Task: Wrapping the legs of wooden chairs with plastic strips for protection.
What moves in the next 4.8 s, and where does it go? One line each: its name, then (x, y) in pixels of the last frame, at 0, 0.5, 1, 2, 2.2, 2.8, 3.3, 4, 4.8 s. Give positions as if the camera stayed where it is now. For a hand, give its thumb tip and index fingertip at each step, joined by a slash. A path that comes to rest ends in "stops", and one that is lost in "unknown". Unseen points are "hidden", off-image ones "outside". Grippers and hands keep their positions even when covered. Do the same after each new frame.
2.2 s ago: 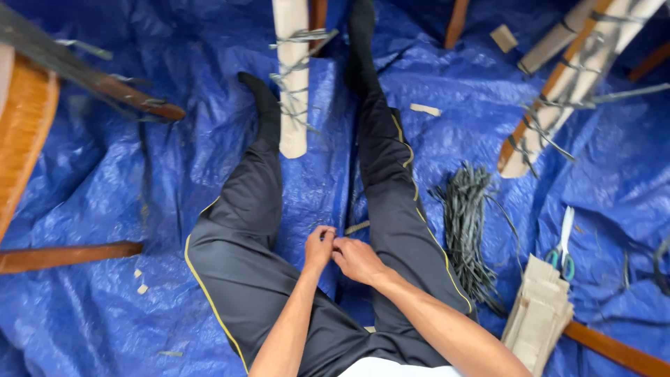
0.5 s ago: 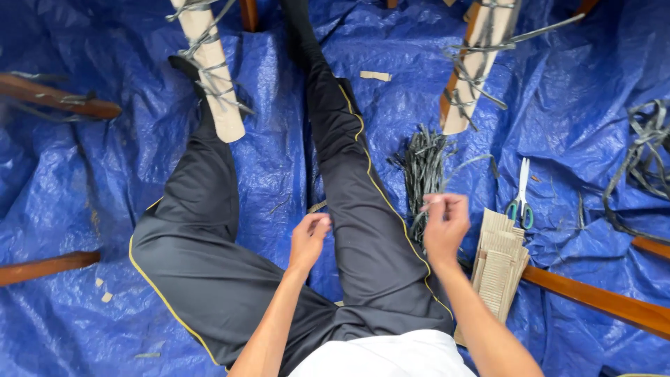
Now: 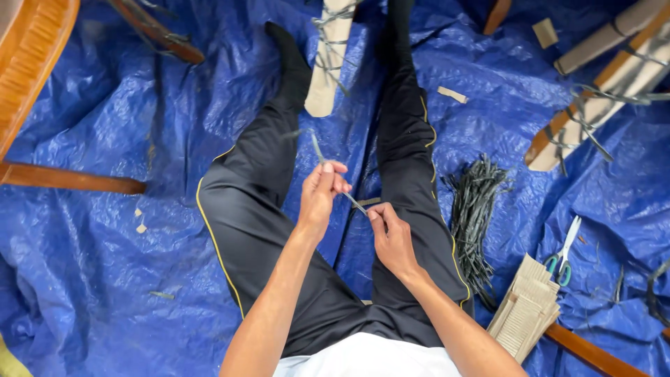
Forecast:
gray plastic strip: (329, 174) (335, 154) (361, 139) (310, 80) (308, 77) (301, 78) (305, 79) (308, 80) (311, 77)
left hand: (330, 165)/(346, 172) (338, 175)/(347, 186) (305, 168)/(308, 172) (303, 84)/(300, 79) (304, 93)/(304, 84) (307, 93)/(306, 81) (312, 93)/(306, 79) (323, 102)/(316, 97) (312, 92)/(303, 96)
right hand: (372, 213)/(372, 216) (341, 165)/(331, 165) (371, 106)/(367, 107) (349, 105)/(344, 115) (338, 92)/(336, 102) (329, 98)/(325, 87) (323, 94)/(322, 88) (323, 101)/(315, 81) (324, 82)/(321, 85)

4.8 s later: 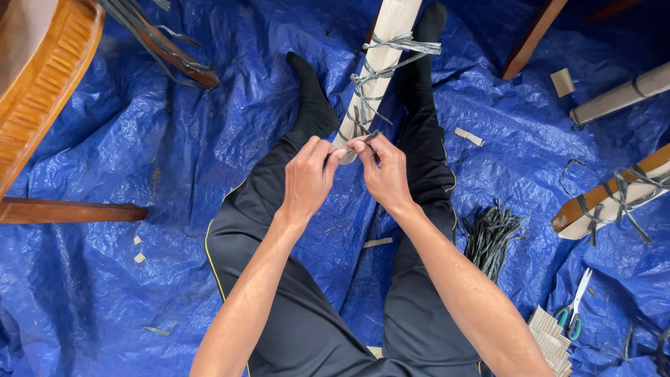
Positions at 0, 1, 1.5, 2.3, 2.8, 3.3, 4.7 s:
left hand: (342, 151)/(332, 154) (337, 135)/(339, 142) (325, 124)/(328, 128) (325, 122)/(326, 125) (345, 139)/(337, 139) (345, 140)/(348, 148) (345, 146)/(339, 144)
right hand: (357, 142)/(353, 143) (359, 153)/(362, 155) (377, 167)/(386, 166) (359, 147)/(362, 157) (364, 146)/(359, 151) (346, 159)/(340, 166) (357, 145)/(349, 156)

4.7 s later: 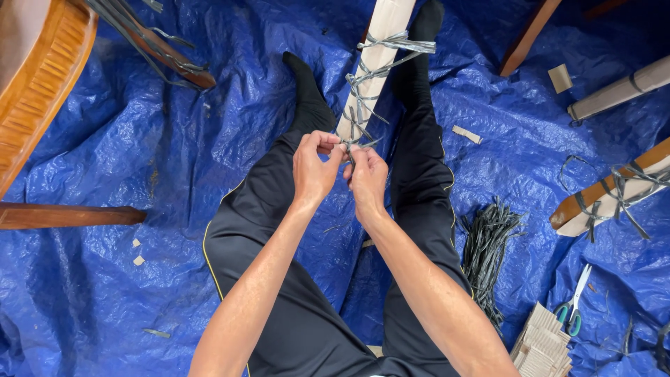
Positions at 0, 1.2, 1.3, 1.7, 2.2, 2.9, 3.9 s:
left hand: (341, 146)/(336, 144) (319, 204)/(314, 199) (333, 220)/(329, 214) (357, 250)/(356, 247) stops
right hand: (354, 145)/(346, 156) (351, 244)/(350, 245) (344, 250)/(342, 251) (349, 260)/(349, 253) stops

